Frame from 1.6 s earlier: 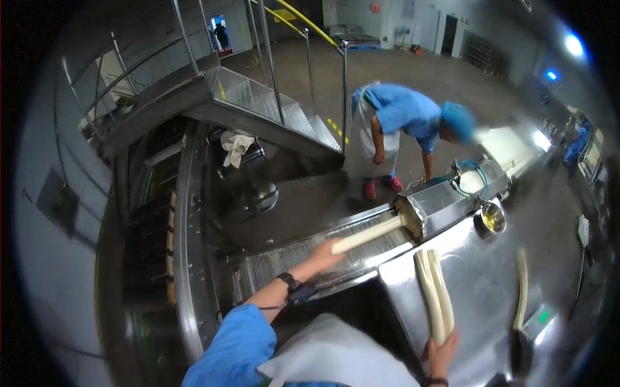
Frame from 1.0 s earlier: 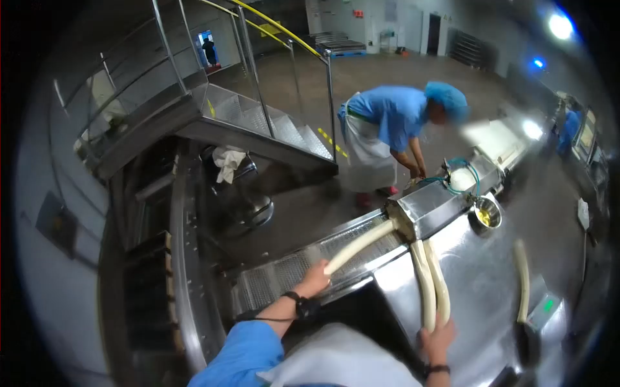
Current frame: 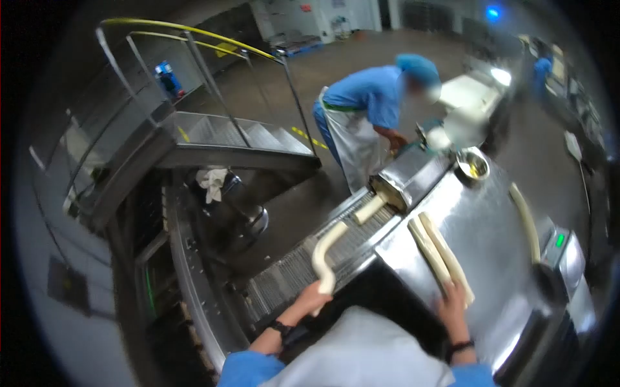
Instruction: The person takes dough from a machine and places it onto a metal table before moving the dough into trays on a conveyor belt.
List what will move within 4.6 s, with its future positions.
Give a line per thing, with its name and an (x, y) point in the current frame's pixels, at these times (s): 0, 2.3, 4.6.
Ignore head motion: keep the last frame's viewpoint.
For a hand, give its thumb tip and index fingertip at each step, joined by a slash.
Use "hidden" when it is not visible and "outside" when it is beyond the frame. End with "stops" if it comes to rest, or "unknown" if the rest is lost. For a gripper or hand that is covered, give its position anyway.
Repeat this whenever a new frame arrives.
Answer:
long dough log: (431, 256) hidden outside
long dough log: (448, 256) hidden (157, 365)
long dough log: (321, 257) hidden (156, 346)
long dough log: (370, 208) hidden (157, 330)
long dough log: hidden (365, 214) (297, 233)

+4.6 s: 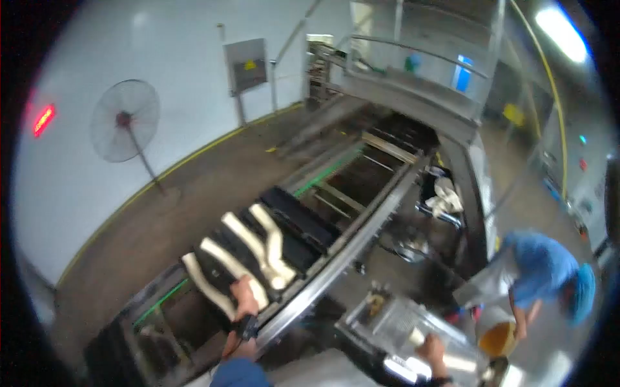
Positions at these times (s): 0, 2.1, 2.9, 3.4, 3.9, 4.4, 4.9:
long dough log: (232, 268) (159, 337) hidden hidden hidden hidden hidden
long dough log: (274, 239) (191, 302) hidden hidden hidden hidden hidden
long dough log: (444, 356) (217, 288) hidden hidden hidden hidden hidden
long dough log: hidden (463, 359) outside outside stops
long dough log: hidden hidden (496, 367) (496, 367) (496, 367) (492, 363) outside
left hand: (248, 275)/(248, 278) (208, 327)/(206, 317) (342, 304)/(352, 296) (379, 329)/(389, 323) (329, 333)/(336, 324) (319, 333)/(326, 325) (378, 336)/(387, 331)
right hand: (415, 350)/(426, 340) (430, 347)/(436, 334) outside outside (453, 371)/(462, 363) (450, 362)/(458, 356) outside

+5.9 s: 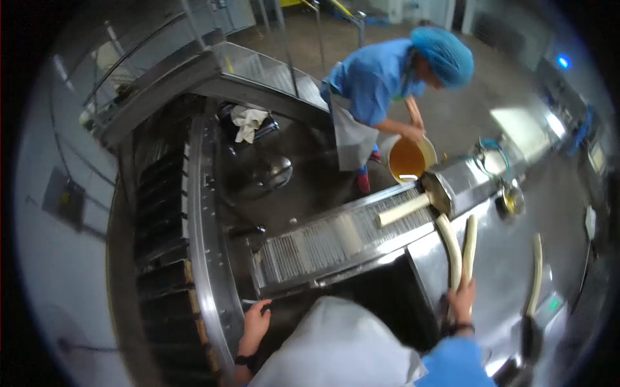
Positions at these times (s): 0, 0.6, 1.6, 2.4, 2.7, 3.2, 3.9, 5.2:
long dough log: (469, 252) (356, 275) (160, 293) (160, 293) (160, 293) (160, 293) (160, 293) (173, 377)
long dough log: (453, 252) (334, 275) (155, 268) (150, 266) (163, 268) stops
long dough log: (404, 209) (404, 209) (328, 219) (133, 237) (162, 253) (163, 275) (163, 259) (160, 335)
long dough log: hidden hidden hidden (351, 171) (351, 171) (347, 167) (327, 180) (151, 315)
left hand: (268, 312)/(269, 303) (252, 319)/(251, 310) (192, 297)/(188, 291) (175, 261)/(170, 258) (175, 251)/(169, 252) (192, 278)/(182, 274) (184, 251)/(189, 259) (205, 365)/(202, 365)
right hand: (451, 290)/(464, 270) (371, 253)/(363, 231) (295, 237)/(292, 231) (186, 193)/(181, 178) (268, 193)/(268, 183) (341, 191)/(335, 176) (314, 202)/(313, 199) (114, 295)/(123, 296)

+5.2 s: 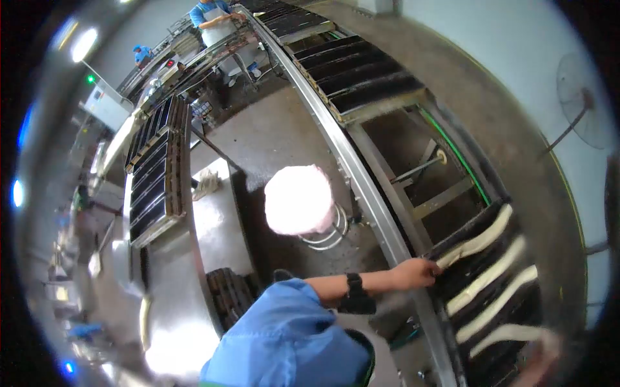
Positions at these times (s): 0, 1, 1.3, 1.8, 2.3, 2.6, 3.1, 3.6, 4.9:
long dough log: (477, 243) (481, 211) stops
long dough log: (499, 302) (490, 258) (484, 249) stops
long dough log: (508, 334) (494, 280) (489, 259) (489, 262) (514, 336) (516, 334) (519, 331) (524, 325) (524, 325)
long dough log: hidden hidden hidden outside hidden outside (515, 325) (502, 260) (491, 240)
left hand: (431, 281)/(438, 272) (486, 260)/(487, 247) (452, 293)/(470, 277) (448, 283)/(471, 273) (486, 336)/(501, 323) (489, 335)/(502, 319) (472, 323)/(483, 313) (464, 260)/(470, 250) (468, 344)/(477, 345)
right hand: (552, 355)/(546, 339) outside outside outside outside outside outside outside outside

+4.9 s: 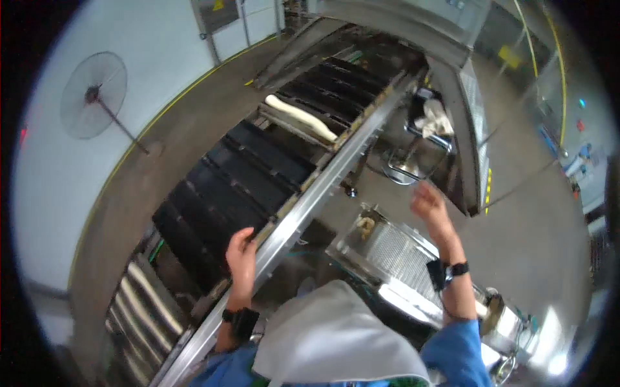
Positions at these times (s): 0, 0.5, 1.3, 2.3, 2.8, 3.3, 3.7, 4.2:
long dough log: hidden (471, 307) (332, 149) (227, 187) (222, 213) (231, 201) (240, 178) (241, 179)
long dough log: hidden hidden hidden (475, 307) (469, 303) (463, 311) (371, 178) (265, 173)
left hand: (252, 243)/(249, 232) (288, 246)/(289, 231) (276, 245)/(277, 232) (245, 199)/(236, 203) (264, 234)/(237, 217) (281, 222)/(257, 209) (292, 196)/(260, 182) (286, 195)/(256, 182)
right hand: (415, 207)/(424, 187) (441, 305)/(449, 295) (455, 219)/(454, 189) (425, 345)/(427, 343) (448, 292)/(453, 284) (437, 298)/(445, 292) (464, 264)/(476, 193) (441, 286)/(450, 275)

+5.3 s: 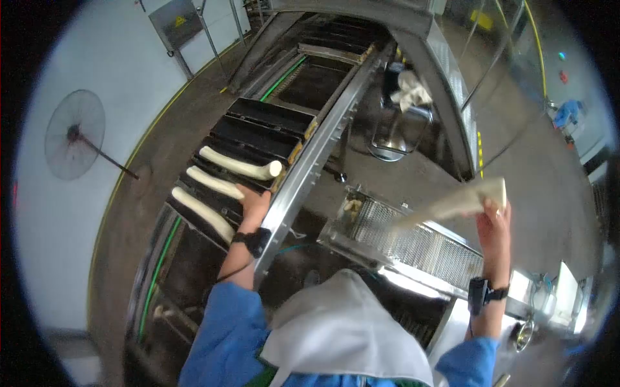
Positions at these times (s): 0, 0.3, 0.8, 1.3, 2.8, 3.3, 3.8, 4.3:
long dough log: (241, 167) (241, 167) (241, 167) (210, 201) (178, 257) (186, 229) hidden hidden
long dough log: (453, 204) (258, 131) (209, 205) (209, 205) (209, 205) (209, 205) (209, 205) hidden
long dough log: hidden hidden hidden (499, 259) (452, 253) (225, 140) (222, 185) hidden
left hand: (267, 194)/(236, 188) (265, 197)/(234, 189) (258, 186)/(242, 179) (226, 213)/(216, 197) (202, 268)/(202, 269) (210, 236)/(199, 233) (241, 200)/(225, 189) (229, 185)/(214, 175)
right hand: (485, 206)/(483, 188) (433, 185)/(427, 126) (432, 237)/(435, 225) (428, 256)/(428, 250) (440, 249)/(445, 240) (354, 214)/(328, 154) (438, 288)/(450, 283) (417, 363)/(440, 372)

